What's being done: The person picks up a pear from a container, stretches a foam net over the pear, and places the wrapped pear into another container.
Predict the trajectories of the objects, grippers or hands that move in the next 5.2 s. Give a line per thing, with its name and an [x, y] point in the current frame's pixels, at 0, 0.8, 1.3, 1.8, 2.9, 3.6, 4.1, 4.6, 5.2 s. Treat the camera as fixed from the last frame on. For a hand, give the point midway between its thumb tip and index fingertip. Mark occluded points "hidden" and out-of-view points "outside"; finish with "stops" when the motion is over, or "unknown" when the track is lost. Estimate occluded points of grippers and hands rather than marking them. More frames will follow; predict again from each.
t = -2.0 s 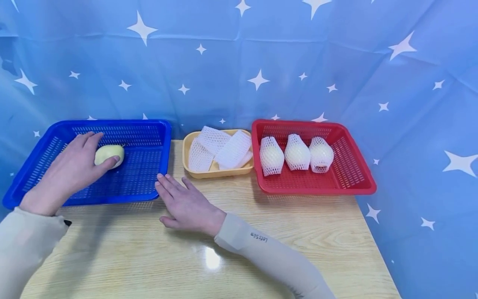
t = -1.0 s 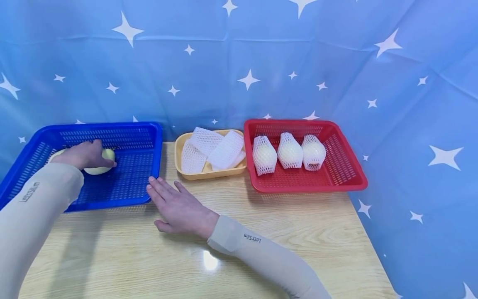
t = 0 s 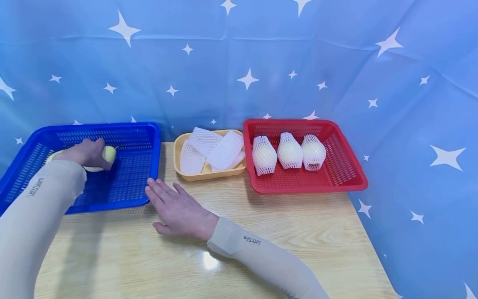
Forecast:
pale yellow pear: [102, 158] [118, 139] [150, 157] [195, 192] [210, 207] stops
left hand: [110, 160] [128, 137] [164, 155] [209, 191] [220, 207] [208, 198] [201, 188] stops
right hand: [155, 207] [182, 188] [210, 190] [224, 193] [224, 202] [224, 187] [216, 159] [220, 152] [222, 154]

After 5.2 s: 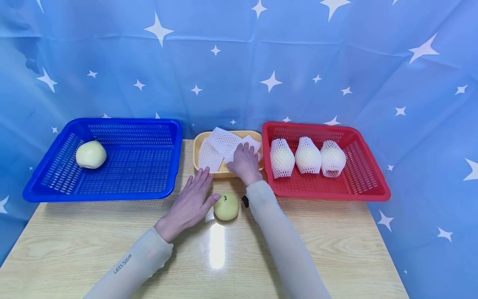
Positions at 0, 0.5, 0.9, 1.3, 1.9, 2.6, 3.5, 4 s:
white foam net sleeve: [246, 148] [244, 147] [240, 147] [241, 152] [246, 154] [245, 168] [239, 185] [241, 204]
right hand: [240, 154] [243, 156] [243, 149] [252, 152] [266, 157] [274, 172] [266, 198] [264, 183]

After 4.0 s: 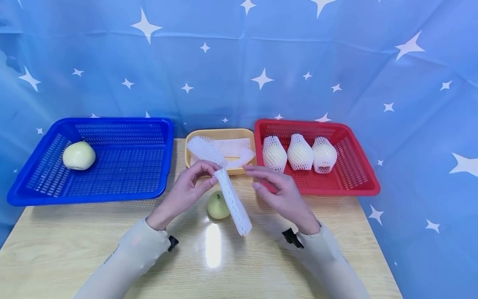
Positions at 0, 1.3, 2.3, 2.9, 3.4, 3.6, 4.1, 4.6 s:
white foam net sleeve: [233, 202] [224, 200] [226, 195] [218, 195] [220, 186] [222, 189] [219, 196] [219, 198]
left hand: [222, 179] [218, 176] [224, 177] [221, 180] [217, 182] [217, 183] [214, 191] [213, 192]
right hand: [256, 181] [244, 183] [244, 175] [232, 179] [233, 178] [234, 183] [230, 188] [230, 189]

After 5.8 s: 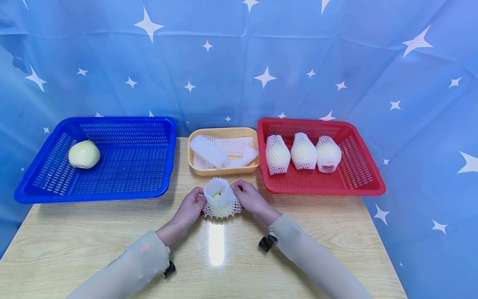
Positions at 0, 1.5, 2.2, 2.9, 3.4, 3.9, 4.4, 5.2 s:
pale yellow pear: [221, 203] [222, 203] [223, 202] [220, 201] [221, 200] [221, 200] [222, 193] [219, 185]
white foam net sleeve: [220, 199] [222, 196] [223, 202] [221, 199] [221, 199] [222, 197] [221, 191] [220, 183]
left hand: [213, 198] [216, 201] [216, 201] [225, 200] [225, 201] [227, 200] [224, 188] [219, 179]
right hand: [236, 189] [240, 193] [239, 198] [230, 201] [229, 201] [229, 202] [236, 190] [236, 194]

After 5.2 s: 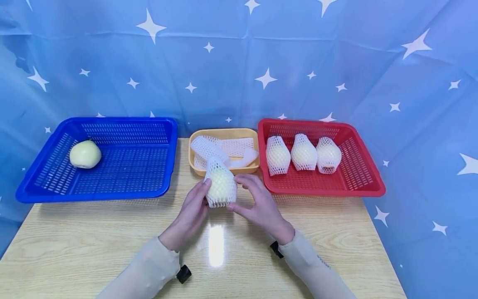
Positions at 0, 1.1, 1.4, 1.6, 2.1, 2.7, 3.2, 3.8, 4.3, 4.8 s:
pale yellow pear: [220, 184] [220, 180] [220, 178] [223, 180] [232, 174] [231, 172] [229, 172] [228, 172] [227, 175] [235, 174]
white foam net sleeve: [220, 184] [220, 179] [220, 178] [224, 180] [232, 174] [231, 172] [229, 172] [228, 173] [227, 176] [235, 175]
left hand: [219, 179] [222, 178] [224, 176] [226, 175] [225, 179] [224, 181] [221, 182] [228, 195] [219, 174] [230, 173]
right hand: [236, 194] [233, 204] [243, 183] [245, 172] [243, 169] [242, 166] [242, 166] [242, 167] [240, 170] [246, 170]

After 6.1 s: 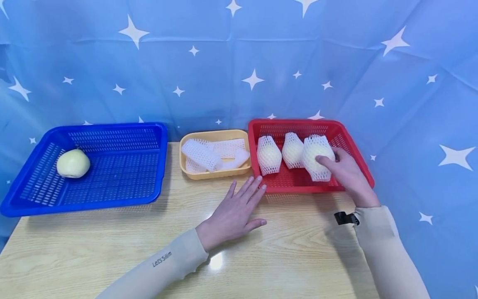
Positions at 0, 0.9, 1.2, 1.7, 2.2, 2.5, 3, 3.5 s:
pale yellow pear: [318, 158] [316, 171] stops
white foam net sleeve: [318, 158] [316, 171] stops
right hand: [327, 153] [319, 177] [318, 178] [319, 174] [319, 159] [303, 164] [257, 181] [210, 195]

